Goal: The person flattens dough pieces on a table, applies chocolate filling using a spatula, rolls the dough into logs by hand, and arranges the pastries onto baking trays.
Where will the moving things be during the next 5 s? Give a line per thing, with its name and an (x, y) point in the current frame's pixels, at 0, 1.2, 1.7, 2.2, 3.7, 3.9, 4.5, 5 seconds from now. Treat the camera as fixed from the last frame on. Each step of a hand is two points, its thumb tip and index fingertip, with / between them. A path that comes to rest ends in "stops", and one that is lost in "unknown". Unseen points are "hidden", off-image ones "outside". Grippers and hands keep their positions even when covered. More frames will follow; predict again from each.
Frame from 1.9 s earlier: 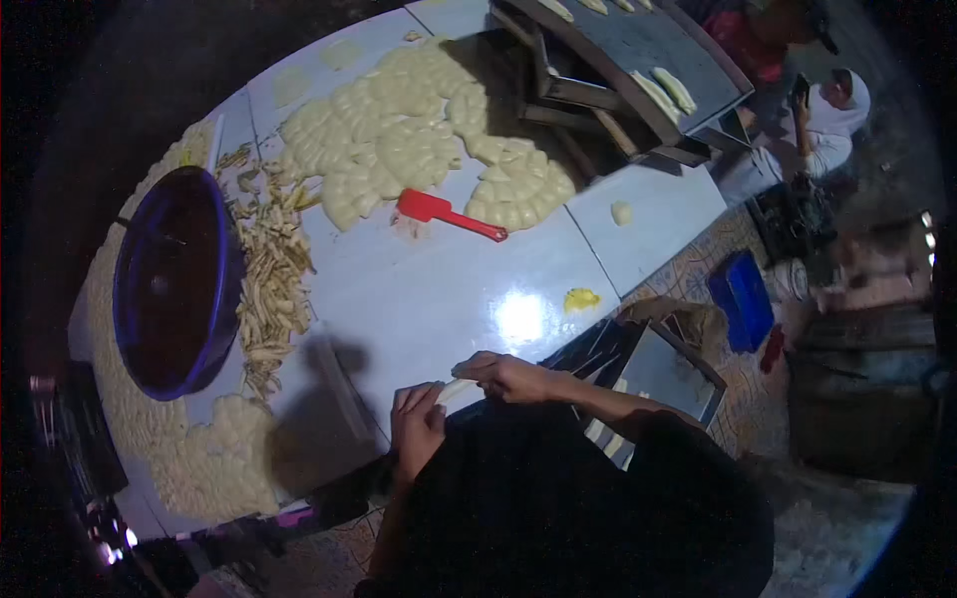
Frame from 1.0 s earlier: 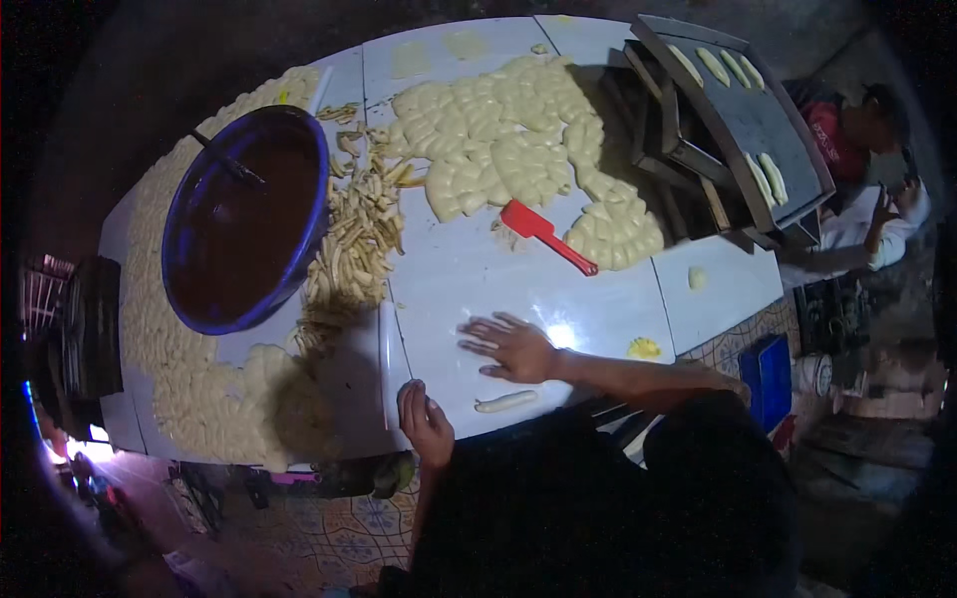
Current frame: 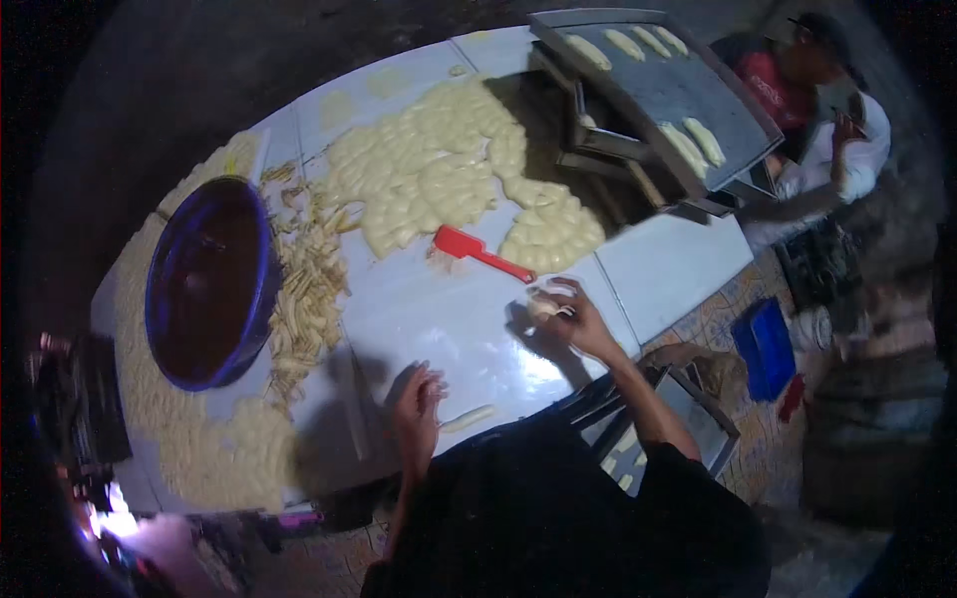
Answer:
red spatula: (478, 253) (478, 253) (478, 253) (478, 253) (375, 344) (466, 359) (497, 292) (476, 258)
white rolling pin: (353, 404) (412, 387) (427, 398) (412, 314) (347, 451) (354, 448) (357, 454) (361, 453)
pale dough piece: (544, 305) (429, 361) stops
left hand: (431, 381)/(425, 360) (398, 420)/(384, 404) (426, 407)/(413, 388) (381, 265)/(337, 247) (372, 441)/(355, 419) (374, 439)/(355, 415) (377, 442)/(354, 418) (383, 435)/(361, 414)
right hand: (542, 314)/(540, 293) (468, 373)/(447, 337) (476, 390)/(462, 367) (452, 260)/(455, 240) (396, 330)/(363, 357) (473, 372)/(444, 360) (505, 304)/(492, 296) (300, 330)/(284, 322)

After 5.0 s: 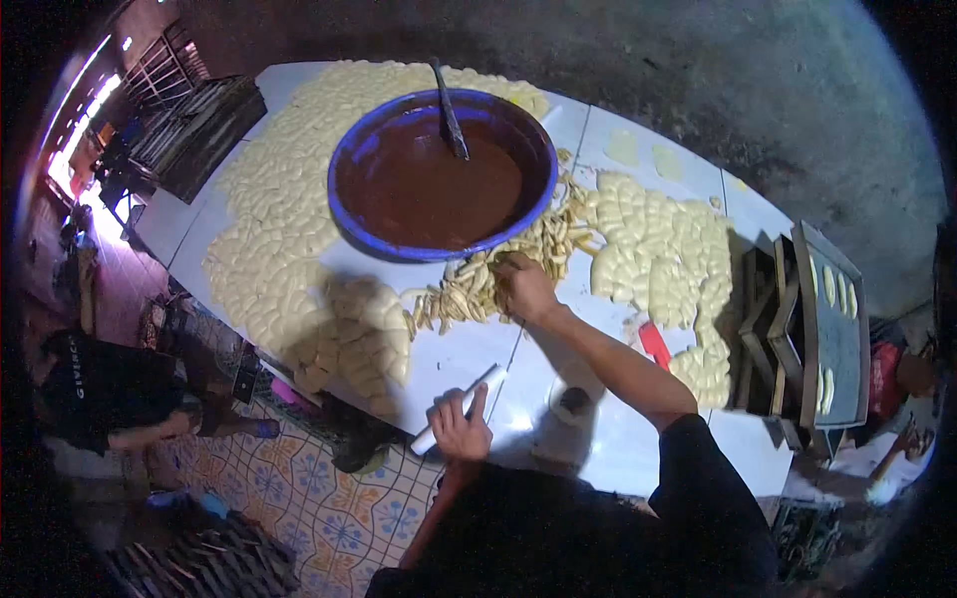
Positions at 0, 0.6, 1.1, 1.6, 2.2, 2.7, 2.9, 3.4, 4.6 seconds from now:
pale dough piece: (570, 401) (570, 401) (570, 401) (569, 390) (570, 383) (574, 382) (573, 380) (570, 376) hidden
banana slice: hidden (501, 286) (567, 376) (562, 395) hidden hidden hidden hidden hidden
left hand: (475, 409)/(481, 381) (468, 409)/(475, 382) (545, 387)/(557, 371) (551, 391)/(557, 385) (545, 387)/(555, 376) (550, 394)/(551, 372) (573, 341)/(561, 306) (549, 378)/(562, 360) (364, 414)/(356, 396)
right hand: (501, 280)/(494, 261) (503, 287)/(501, 275) (576, 383)/(573, 371) (577, 399)/(575, 392) (586, 399)/(583, 388) (575, 403)/(590, 382) (581, 344)/(607, 325) (582, 388)/(579, 369) (402, 373)/(405, 353)

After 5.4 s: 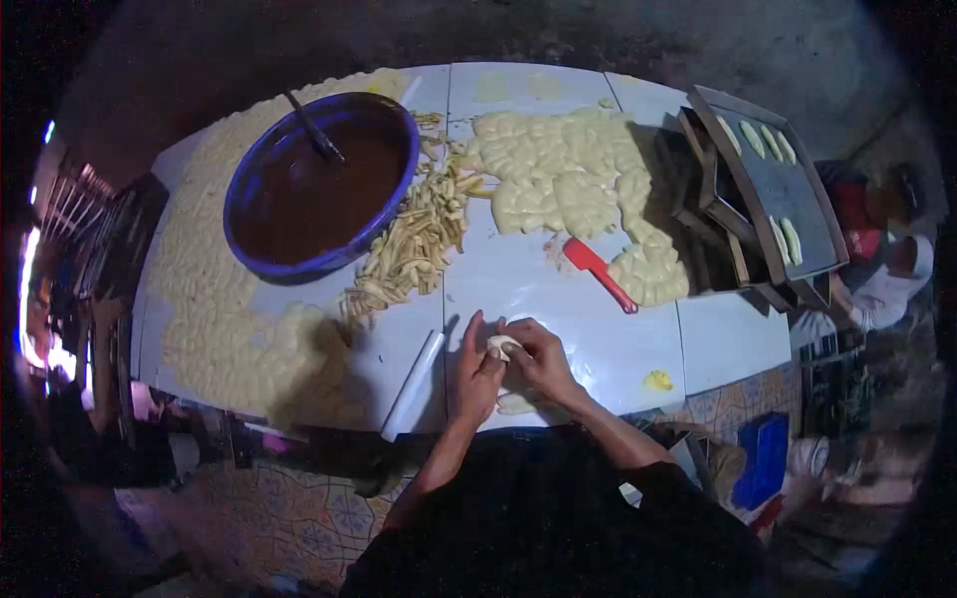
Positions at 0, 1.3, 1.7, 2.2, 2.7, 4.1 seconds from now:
white rolling pin: (413, 384) (502, 347) (518, 352) (508, 301) (499, 306) (505, 333)
pale dough piece: (501, 347) (516, 327) (516, 327) (516, 327) (504, 330) (514, 321)
left hand: (493, 346)/(480, 315) (488, 357)/(493, 335) (498, 372)/(489, 346) (485, 281)/(463, 253) (465, 330)/(472, 307) (464, 351)/(472, 331)
right hand: (506, 346)/(498, 327) (533, 352)/(529, 326) (544, 358)/(537, 336) (529, 287)/(527, 271) (504, 362)/(498, 351) (548, 342)/(544, 321)

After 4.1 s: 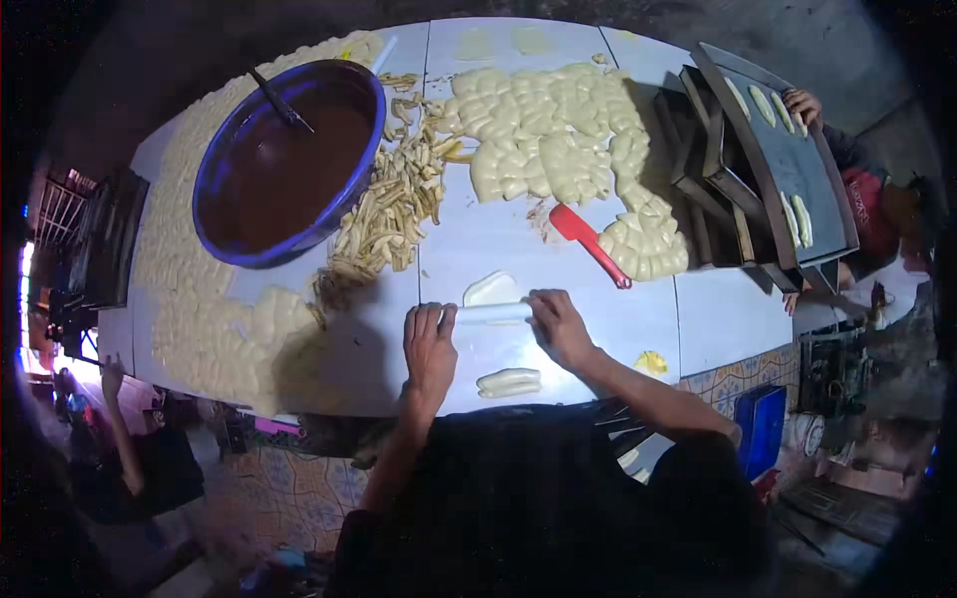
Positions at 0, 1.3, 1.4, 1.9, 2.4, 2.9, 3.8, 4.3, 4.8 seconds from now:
red spatula: (588, 242) (575, 222) (547, 187) (345, 184) (390, 188) (528, 314) (583, 242) stops
white rolling pin: (483, 314) (464, 244) (420, 298) (371, 386) (367, 385) (377, 384) (378, 376) (379, 350) (379, 350)
left hand: (444, 328)/(453, 307) (475, 262)/(475, 221) (438, 306)/(427, 268) (400, 377)/(392, 361) (386, 378)/(387, 362) (393, 373)/(385, 352) (396, 367)/(389, 341) (436, 328)/(431, 303) (474, 293)/(477, 289)
right hand: (534, 317)/(529, 295) (564, 216)/(573, 213) (538, 183)/(542, 184) (344, 196)/(342, 192) (399, 195)/(389, 201) (526, 331)/(515, 303) (386, 251)/(380, 247) (494, 312)/(484, 298) (512, 291)/(507, 281)

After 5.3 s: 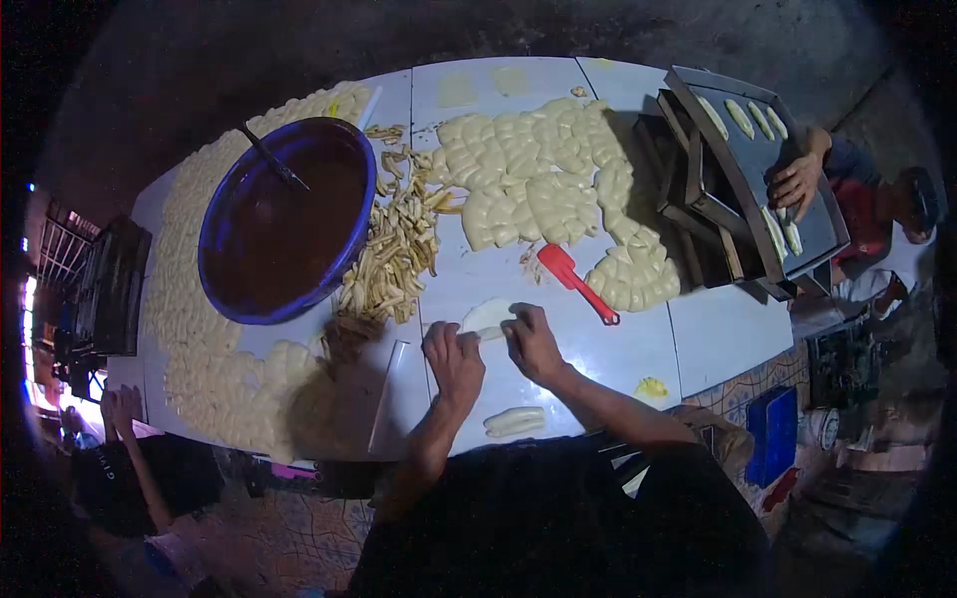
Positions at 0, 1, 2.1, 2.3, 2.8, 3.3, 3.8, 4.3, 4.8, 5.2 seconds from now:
white rolling pin: (389, 398) (389, 398) (389, 398) (389, 398) (389, 398) (389, 398) (391, 402) (499, 363) (496, 306) (478, 302)
pale dough piece: (490, 321) (514, 399) hidden hidden hidden (513, 406) stops
pale dough piece: hidden hidden (347, 437) (390, 449) (499, 361) (498, 336) stops
left hand: (478, 343)/(475, 323) (488, 401)/(499, 380) (343, 449)/(330, 438) (345, 434)/(338, 419) (478, 355)/(482, 348) (525, 370)/(506, 325) (403, 407)/(383, 390) (481, 370)/(479, 351) (483, 262)/(461, 231) (500, 299)/(507, 263)
right hand: (509, 330)/(508, 314) (533, 395)/(509, 379) (351, 439)/(344, 432) (393, 449)/(376, 441) (497, 356)/(491, 341) (518, 365)/(509, 332) (525, 354)/(516, 326) (536, 362)/(533, 344) (529, 279)/(527, 262) (570, 279)/(579, 267)

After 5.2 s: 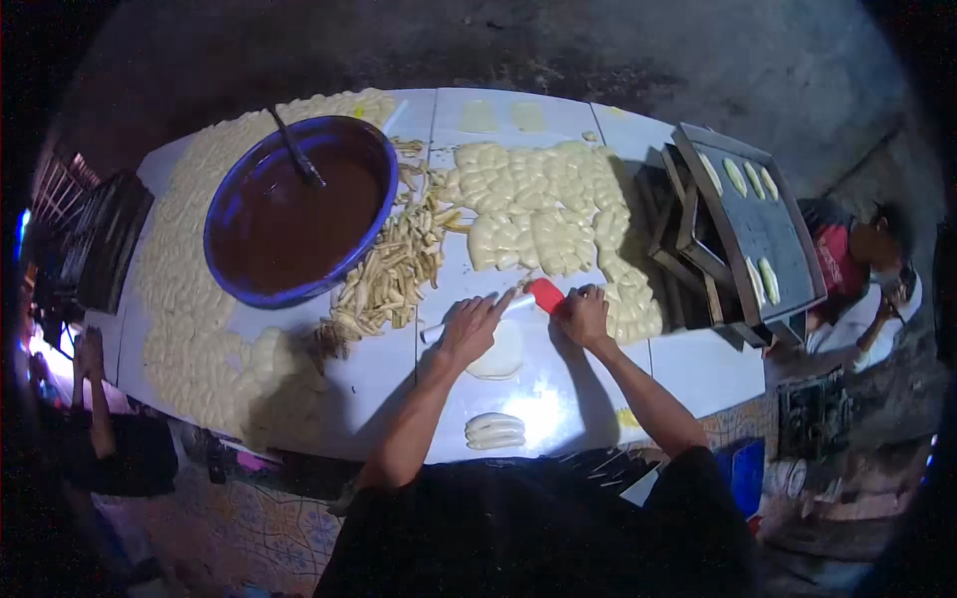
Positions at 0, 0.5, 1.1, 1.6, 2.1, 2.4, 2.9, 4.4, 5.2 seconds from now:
red spatula: (558, 305) (367, 223) (345, 234) (518, 365) (575, 321) (557, 305) stops
white rolling pin: (476, 317) (375, 431) (372, 437) (363, 436) (364, 407) (363, 413) (355, 411) hidden (415, 427)
pale dough piece: (495, 350) (495, 350) (495, 350) (495, 350) (495, 350) (495, 350) (495, 350) (486, 320) (494, 410)
left hand: (492, 319)/(504, 286) (393, 422)/(383, 408) (381, 421)/(373, 406) (379, 425)/(367, 401) (378, 405)/(362, 379) (380, 402)/(364, 376) (382, 399)/(364, 376) (483, 289)/(470, 259) (470, 414)/(477, 384)
right hand: (558, 310)/(567, 300) (374, 234)/(364, 218) (345, 246)/(338, 251) (512, 374)/(516, 355) (573, 324)/(567, 313) (441, 297)/(443, 294) (463, 316)/(456, 300) (492, 299)/(505, 276) (519, 421)/(500, 389)

